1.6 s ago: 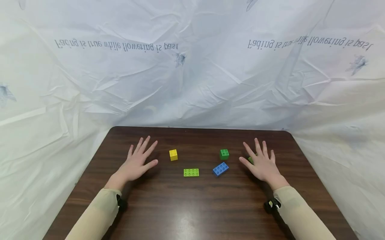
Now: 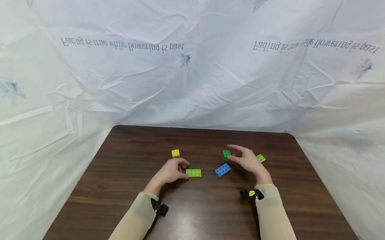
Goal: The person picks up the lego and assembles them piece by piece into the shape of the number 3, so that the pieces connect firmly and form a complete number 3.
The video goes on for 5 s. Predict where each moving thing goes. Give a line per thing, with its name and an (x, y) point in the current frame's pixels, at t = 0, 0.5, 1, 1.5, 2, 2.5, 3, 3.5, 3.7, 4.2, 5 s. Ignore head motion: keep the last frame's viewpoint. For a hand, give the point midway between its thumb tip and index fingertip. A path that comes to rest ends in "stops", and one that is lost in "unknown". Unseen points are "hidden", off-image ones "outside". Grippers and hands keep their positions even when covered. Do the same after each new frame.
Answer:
dark green square lego brick: (226, 155) (226, 155) (226, 155) (226, 155) (227, 155) (227, 155) (227, 154) (228, 154) (228, 154) (225, 153) (207, 161)
right hand: (230, 152) (229, 154) (229, 154) (230, 155) (230, 156) (229, 156) (230, 157) (231, 156) (231, 157) (228, 154) (208, 164)

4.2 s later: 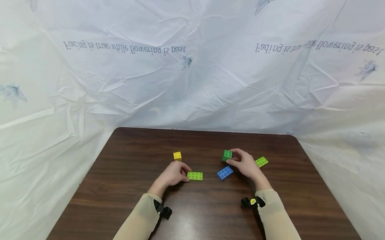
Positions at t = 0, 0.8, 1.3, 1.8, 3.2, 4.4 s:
dark green square lego brick: (227, 155) (209, 164) (203, 169) (200, 173) stops
right hand: (230, 157) (210, 166) (204, 172) (201, 175) (200, 176) (199, 173)

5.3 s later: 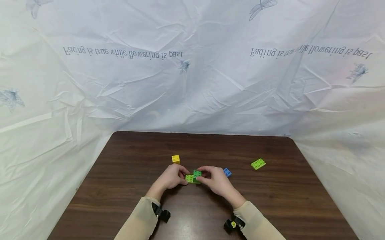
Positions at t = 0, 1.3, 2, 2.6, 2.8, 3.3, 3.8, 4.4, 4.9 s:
right hand: (197, 176) (197, 177) (197, 177) (197, 176) (200, 174) (206, 169) (216, 168) (227, 165) (230, 167)

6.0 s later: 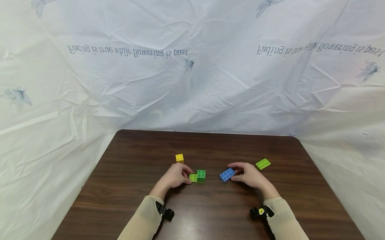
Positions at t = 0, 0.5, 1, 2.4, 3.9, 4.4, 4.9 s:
blue rectangular lego brick: (227, 175) (226, 175) (226, 176) (224, 171) (216, 169) (212, 168) (209, 167)
right hand: (232, 174) (232, 177) (233, 178) (231, 174) (222, 173) (219, 172) (213, 171)

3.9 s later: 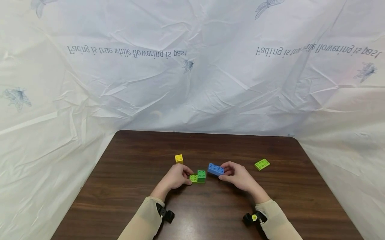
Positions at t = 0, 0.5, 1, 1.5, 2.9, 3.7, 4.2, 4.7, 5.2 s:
blue rectangular lego brick: (216, 169) (213, 168) (208, 167) (202, 168) (199, 172) stops
right hand: (221, 174) (218, 172) (213, 172) (208, 172) (203, 174) stops

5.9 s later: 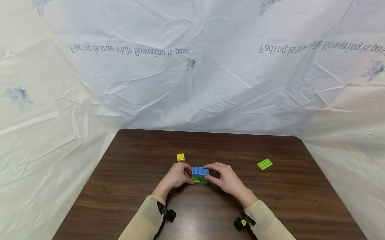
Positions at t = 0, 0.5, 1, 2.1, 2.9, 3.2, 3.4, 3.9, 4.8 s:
left hand: (195, 180) (195, 181) (195, 181) (195, 181) (195, 181) (195, 181) (195, 181) (195, 180) (185, 158)

